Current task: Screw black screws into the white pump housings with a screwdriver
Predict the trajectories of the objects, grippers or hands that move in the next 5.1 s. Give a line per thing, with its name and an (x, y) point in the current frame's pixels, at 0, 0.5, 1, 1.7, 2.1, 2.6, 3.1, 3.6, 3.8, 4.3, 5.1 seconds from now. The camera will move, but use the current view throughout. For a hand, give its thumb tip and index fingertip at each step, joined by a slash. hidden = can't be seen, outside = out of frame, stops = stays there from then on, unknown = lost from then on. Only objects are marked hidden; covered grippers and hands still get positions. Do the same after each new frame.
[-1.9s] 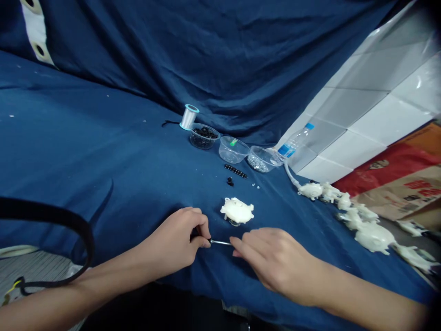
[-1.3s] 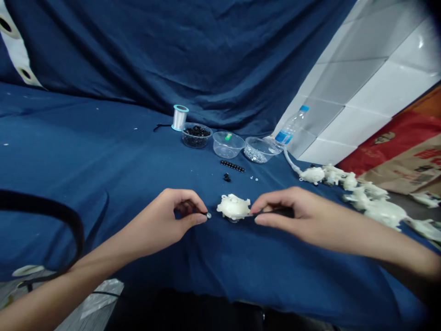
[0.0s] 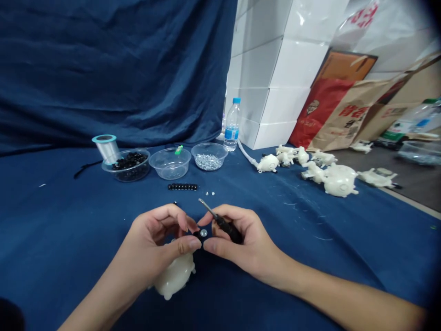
black-handled screwdriver: (220, 221) (214, 220) (217, 217) (213, 240) (211, 251) (216, 254) (215, 249) (215, 251) (215, 253) (212, 256) (213, 279)
white pump housing with motor: (174, 274) (174, 274) (178, 243) (183, 254) (187, 254) (181, 259) (178, 278) (180, 282) (181, 284) (183, 286) (188, 281)
small black fitting with screw: (201, 234) (199, 230) (205, 222) (199, 234) (199, 238) (197, 236) (193, 245) (194, 250) (193, 250) (194, 252) (195, 246)
left hand: (207, 237)/(184, 235) (206, 248)/(187, 234) (191, 240)/(188, 229) (198, 230)/(202, 229) (198, 245)/(200, 226) (201, 240)/(193, 221) (191, 228)/(193, 230) (193, 235)/(195, 230) (192, 234)/(196, 232) (196, 237)/(203, 239) (192, 239)/(199, 245)
right hand: (199, 253)/(200, 228) (199, 236)/(200, 224) (206, 224)/(199, 220) (214, 236)/(200, 232) (216, 237)/(201, 240) (209, 241)/(194, 235) (215, 244)/(187, 248) (216, 247)/(187, 253) (217, 247)/(187, 257) (207, 244)/(189, 260) (192, 251)/(204, 252)

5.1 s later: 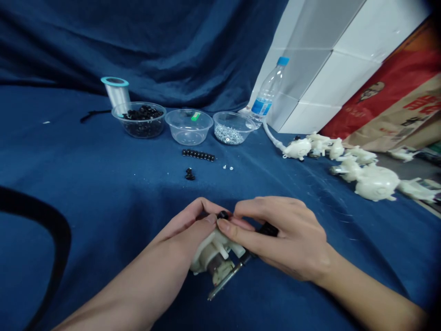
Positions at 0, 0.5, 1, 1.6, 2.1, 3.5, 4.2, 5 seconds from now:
black-handled screwdriver: (247, 257) (266, 232) (239, 198) (239, 203) (240, 202) (241, 200) (239, 205) (235, 212)
white pump housing with motor: (214, 253) (216, 250) (198, 214) (202, 217) (198, 219) (199, 222) (196, 224) (203, 227)
small black fitting with screw: (223, 217) (218, 217) (194, 192) (196, 192) (200, 193) (200, 197) (198, 198) (196, 200)
left hand: (221, 209)/(225, 217) (220, 202)/(224, 225) (191, 187)/(198, 188) (197, 187)/(200, 190) (201, 185)/(202, 199) (200, 189)/(196, 186) (198, 186)/(200, 189) (199, 193)/(210, 204)
right hand: (221, 222)/(234, 227) (234, 215)/(221, 201) (238, 201)/(227, 196) (241, 205)/(228, 199) (240, 204)/(229, 200) (241, 201)/(229, 200) (241, 204)/(227, 203) (245, 214)/(225, 206)

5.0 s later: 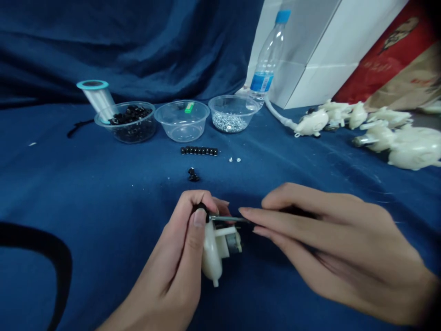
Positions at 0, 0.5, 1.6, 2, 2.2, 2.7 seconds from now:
black-handled screwdriver: (254, 222) (260, 212) (271, 230) (272, 231) (272, 230) (268, 236)
white pump housing with motor: (216, 248) (228, 259) (228, 269) (228, 271) (229, 271) (230, 278)
small black fitting with screw: (203, 213) (214, 224) (220, 235) (221, 237) (221, 239) (222, 242)
left hand: (204, 204)/(221, 214) (255, 258)/(228, 229) (240, 265)/(226, 233) (249, 235)/(226, 235) (245, 240)/(223, 235) (252, 250)/(232, 236)
right hand: (268, 222)/(241, 215) (269, 209)/(247, 208) (271, 234)/(261, 240) (286, 229)/(274, 237) (274, 231)/(270, 238) (301, 241)/(267, 235)

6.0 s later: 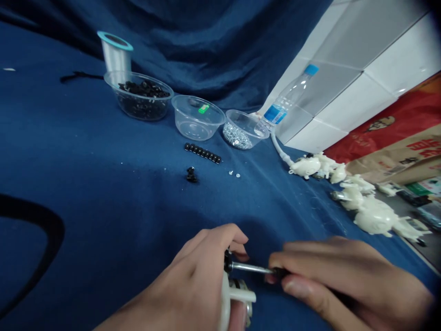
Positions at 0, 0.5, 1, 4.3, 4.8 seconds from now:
black-handled screwdriver: (277, 272) (269, 271) (286, 279) (269, 292) (265, 288)
small black fitting with screw: (228, 262) (223, 257) (226, 258) (265, 319) (261, 314)
left hand: (225, 297)/(242, 244) (223, 292)/(240, 220) (212, 289)/(241, 223) unknown
right hand: (276, 278)/(264, 286) (273, 286)/(249, 263) (279, 279)/(269, 287) outside/(245, 301) outside/(235, 312)

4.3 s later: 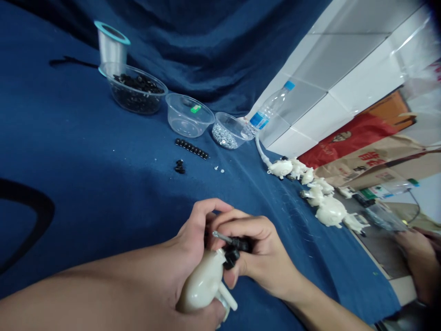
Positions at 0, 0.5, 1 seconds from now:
right hand: (222, 284)/(217, 249) (218, 291)/(209, 258) (225, 305)/(228, 249)

